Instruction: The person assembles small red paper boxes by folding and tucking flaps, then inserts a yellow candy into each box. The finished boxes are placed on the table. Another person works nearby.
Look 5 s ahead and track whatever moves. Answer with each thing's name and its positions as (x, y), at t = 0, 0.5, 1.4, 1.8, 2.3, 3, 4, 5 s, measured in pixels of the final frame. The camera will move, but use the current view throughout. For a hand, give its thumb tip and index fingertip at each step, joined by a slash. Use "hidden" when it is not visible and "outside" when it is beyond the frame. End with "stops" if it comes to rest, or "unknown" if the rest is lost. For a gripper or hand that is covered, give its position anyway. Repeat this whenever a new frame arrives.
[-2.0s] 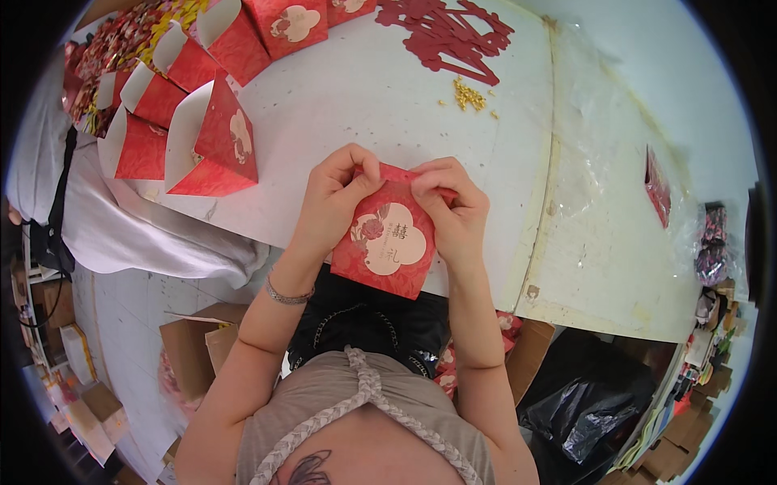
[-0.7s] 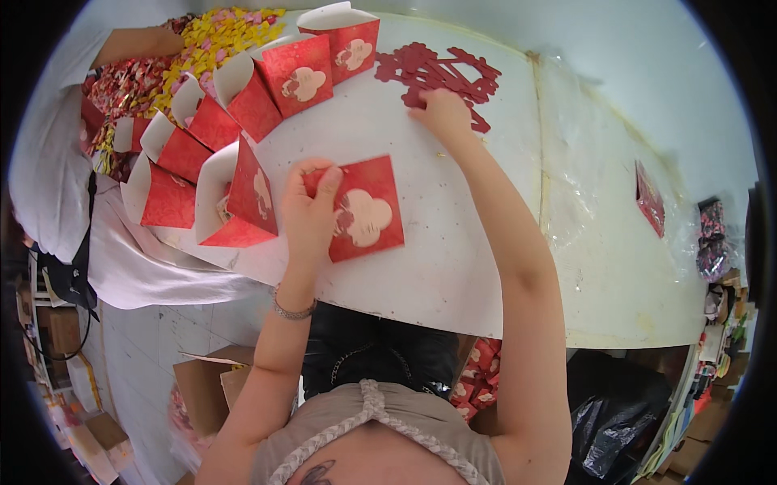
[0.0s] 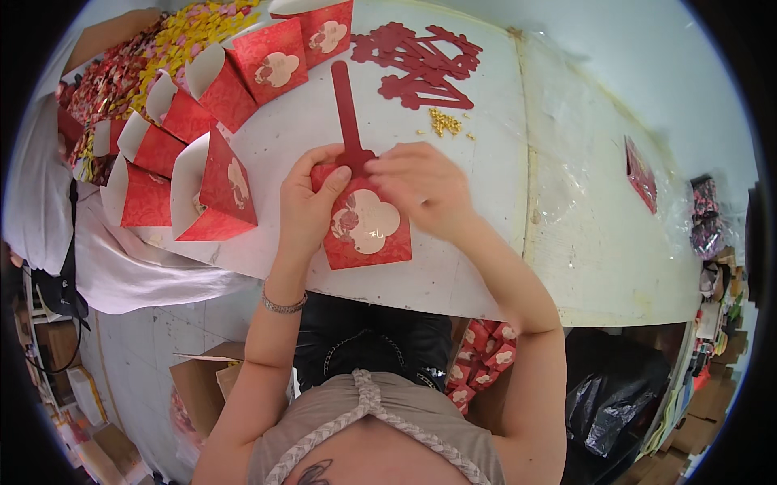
red paper gift box: (365, 218) (357, 223) (363, 237) (362, 242) (343, 250) (345, 244) (352, 242) (357, 248)
dark red handle strap: (347, 119) (349, 183) (373, 197) (367, 155) (338, 221) (331, 227) (328, 254) (350, 227)
left hand: (344, 169)/(341, 151) (338, 188)/(333, 178) (356, 220)/(345, 208) (343, 214)/(355, 193) (320, 202)/(343, 187) (330, 213)/(336, 207) (325, 259)/(337, 229) (340, 245)/(339, 229)
right hand: (387, 177)/(386, 165) (404, 191)/(401, 177) (370, 226)/(370, 214) (366, 229)/(382, 215) (356, 248)/(381, 239) (356, 248)/(380, 242) (358, 253)/(365, 238) (363, 246)/(376, 232)

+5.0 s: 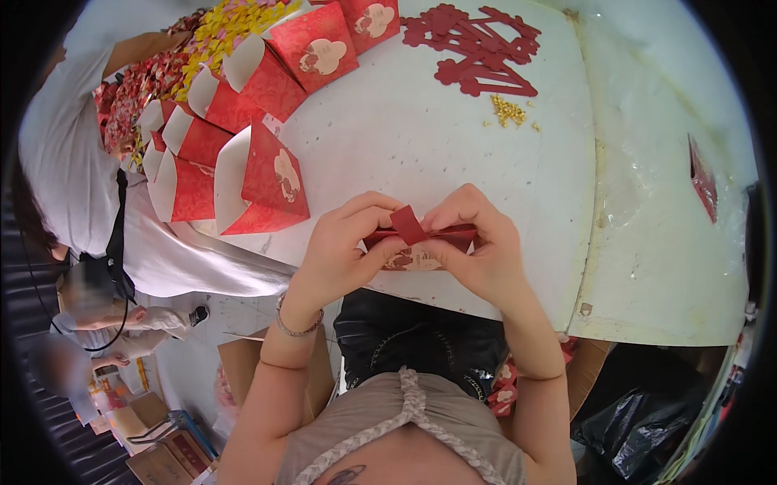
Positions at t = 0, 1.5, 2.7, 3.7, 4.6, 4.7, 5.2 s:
red paper gift box: (260, 182) (431, 170) (440, 230) (427, 231) (424, 242) (424, 245) (421, 259)
left hand: (397, 243)/(396, 226) (401, 148)/(397, 125) (412, 180)/(412, 174) (417, 186)/(416, 167) (426, 191)/(418, 180) (425, 192)/(417, 183) (407, 195)/(414, 202)
right hand: (421, 246)/(436, 232) (418, 222)/(469, 200) (470, 199)/(480, 202) (448, 199)/(455, 178) (443, 198)/(447, 186) (444, 198)/(449, 190) (450, 214)/(443, 215)

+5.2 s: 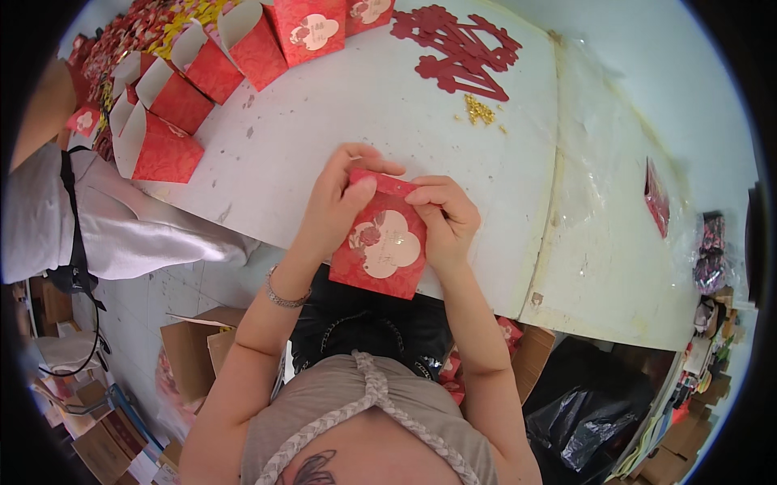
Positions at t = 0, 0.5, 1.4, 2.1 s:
red paper gift box: (384, 238) (378, 216) (353, 172) (402, 207)
dark red handle strap: hidden hidden (416, 63) (401, 119)
left hand: (379, 173)/(384, 181) (362, 165)/(366, 155) (340, 122)/(341, 113) (390, 162)/(390, 145)
right hand: (416, 197)/(411, 195) (423, 194)/(420, 183) (414, 89)/(415, 79) (507, 132)/(508, 130)

